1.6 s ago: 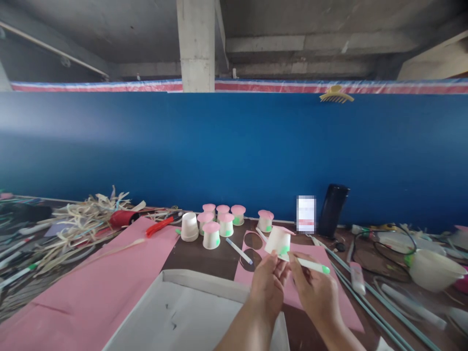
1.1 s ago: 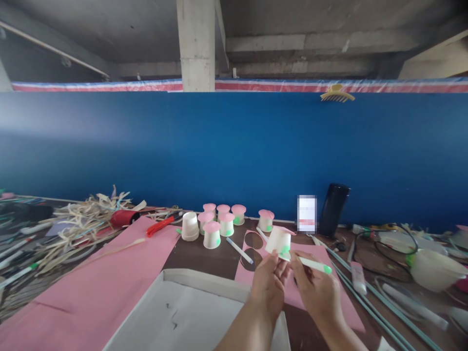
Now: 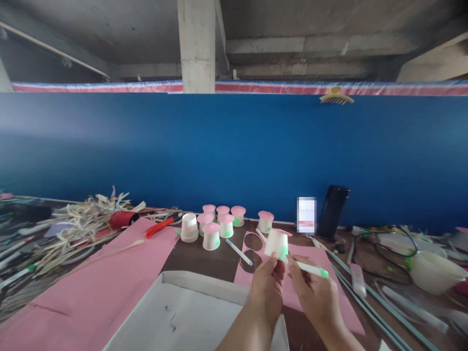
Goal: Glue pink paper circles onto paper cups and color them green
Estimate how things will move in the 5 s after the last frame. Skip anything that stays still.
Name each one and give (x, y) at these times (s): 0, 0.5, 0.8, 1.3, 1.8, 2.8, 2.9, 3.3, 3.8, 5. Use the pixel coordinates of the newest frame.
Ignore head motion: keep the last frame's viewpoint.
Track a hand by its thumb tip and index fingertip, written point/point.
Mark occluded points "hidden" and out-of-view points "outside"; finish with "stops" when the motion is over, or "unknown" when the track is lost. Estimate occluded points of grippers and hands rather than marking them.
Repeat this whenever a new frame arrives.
white paper cup with pink circle top and green coloring: (277, 245) (277, 245) (277, 245) (278, 245) (279, 247) (279, 245) (279, 245) (279, 245) (279, 245) (269, 231)
white marker with green end: (308, 267) (308, 266) (309, 265) (310, 263) (309, 262) (311, 263) (311, 264) (312, 263) (312, 263) (328, 262)
left hand: (274, 255)/(274, 255) (275, 255)/(275, 256) (277, 254)/(275, 257) (277, 255)/(277, 257) (279, 255)/(275, 256) (277, 256)/(276, 256) (277, 256)/(276, 257) (278, 255)/(276, 255) (277, 254)/(277, 256) (263, 245)/(265, 246)
right hand: (291, 262)/(288, 258) (291, 260)/(287, 255) (294, 259)/(290, 254) (292, 258)/(288, 258) (294, 256)/(290, 250) (293, 257)/(290, 257) (293, 258)/(290, 259) (294, 256)/(291, 251) (295, 255)/(291, 252) (314, 251)/(309, 245)

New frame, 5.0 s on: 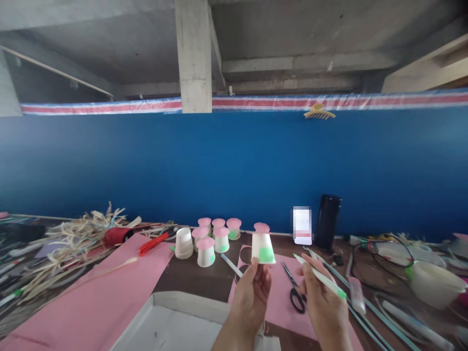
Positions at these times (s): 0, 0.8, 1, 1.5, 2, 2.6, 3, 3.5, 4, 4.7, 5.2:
white paper cup with pink circle top and green coloring: (263, 245) (272, 256) (275, 258) (280, 257) (274, 253) stops
white marker with green end: (320, 277) (306, 279) (308, 282) (316, 285) (319, 278) (308, 287) (308, 286) (306, 285) (306, 283) stops
left hand: (256, 260)/(259, 261) (258, 265)/(260, 264) (260, 268)/(262, 267) (268, 271)/(269, 270) (267, 269)/(267, 269) (267, 268)/(268, 267) (268, 269)/(269, 269) stops
right hand: (306, 265)/(302, 258) (288, 272)/(285, 271) (286, 273)/(287, 272) (294, 273)/(293, 272) (301, 270)/(299, 262) (294, 282)/(290, 266) (293, 282)/(289, 265) (293, 280)/(288, 264) (291, 278)/(286, 266) (292, 278)/(288, 266) (292, 277)/(287, 271)

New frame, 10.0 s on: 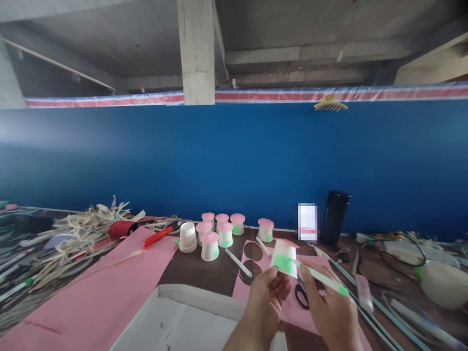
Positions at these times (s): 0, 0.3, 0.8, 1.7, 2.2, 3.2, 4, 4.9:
white marker with green end: (322, 277) (321, 277) (318, 278) (322, 277) (321, 278) (319, 279) (338, 279) (323, 275)
left hand: (274, 267)/(276, 269) (275, 267)/(276, 269) (277, 266)/(277, 270) (277, 266)/(276, 270) (277, 266)/(278, 271) (277, 266)/(278, 271) (275, 265)/(276, 268) (286, 270)/(285, 271)
right hand: (305, 270)/(301, 264) (305, 271)/(300, 262) (301, 271)/(297, 261) (305, 270)/(302, 262) (303, 271)/(300, 262) (301, 273)/(297, 266) (323, 265)/(320, 257) (310, 263)/(298, 251)

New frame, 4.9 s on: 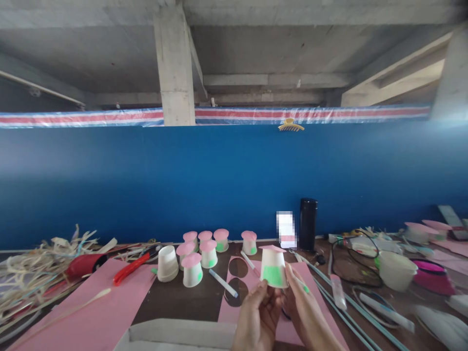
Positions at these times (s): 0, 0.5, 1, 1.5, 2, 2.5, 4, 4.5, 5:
white paper cup with pink circle top and green coloring: (273, 266) (276, 268) (265, 273) (260, 275) (261, 276) stops
white marker with green end: (301, 282) (302, 286) (294, 289) (296, 294) stops
left hand: (267, 282)/(266, 284) (268, 283)/(269, 284) (250, 274)/(259, 268) (246, 274)/(252, 269) (250, 274)/(256, 269) (251, 275)/(256, 269) (253, 275)/(261, 271) stops
right hand: (288, 272)/(278, 261) (288, 269)/(269, 271) (279, 271)/(273, 266) (282, 290)/(277, 274) (278, 290)/(273, 279) stops

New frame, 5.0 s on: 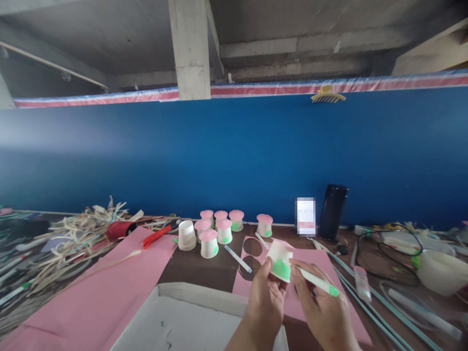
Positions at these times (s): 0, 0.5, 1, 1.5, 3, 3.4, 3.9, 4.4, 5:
white marker with green end: (315, 280) (316, 280) (320, 282) (321, 284) (316, 281) (315, 279) (313, 280) (315, 279) (326, 286)
left hand: (270, 256)/(276, 253) (268, 256)/(272, 253) (265, 255)/(269, 255) (263, 255)/(268, 255) (266, 256)/(270, 255) (265, 255)/(269, 254) (271, 257)/(276, 255) (269, 257)/(273, 254) (263, 254)/(266, 255)

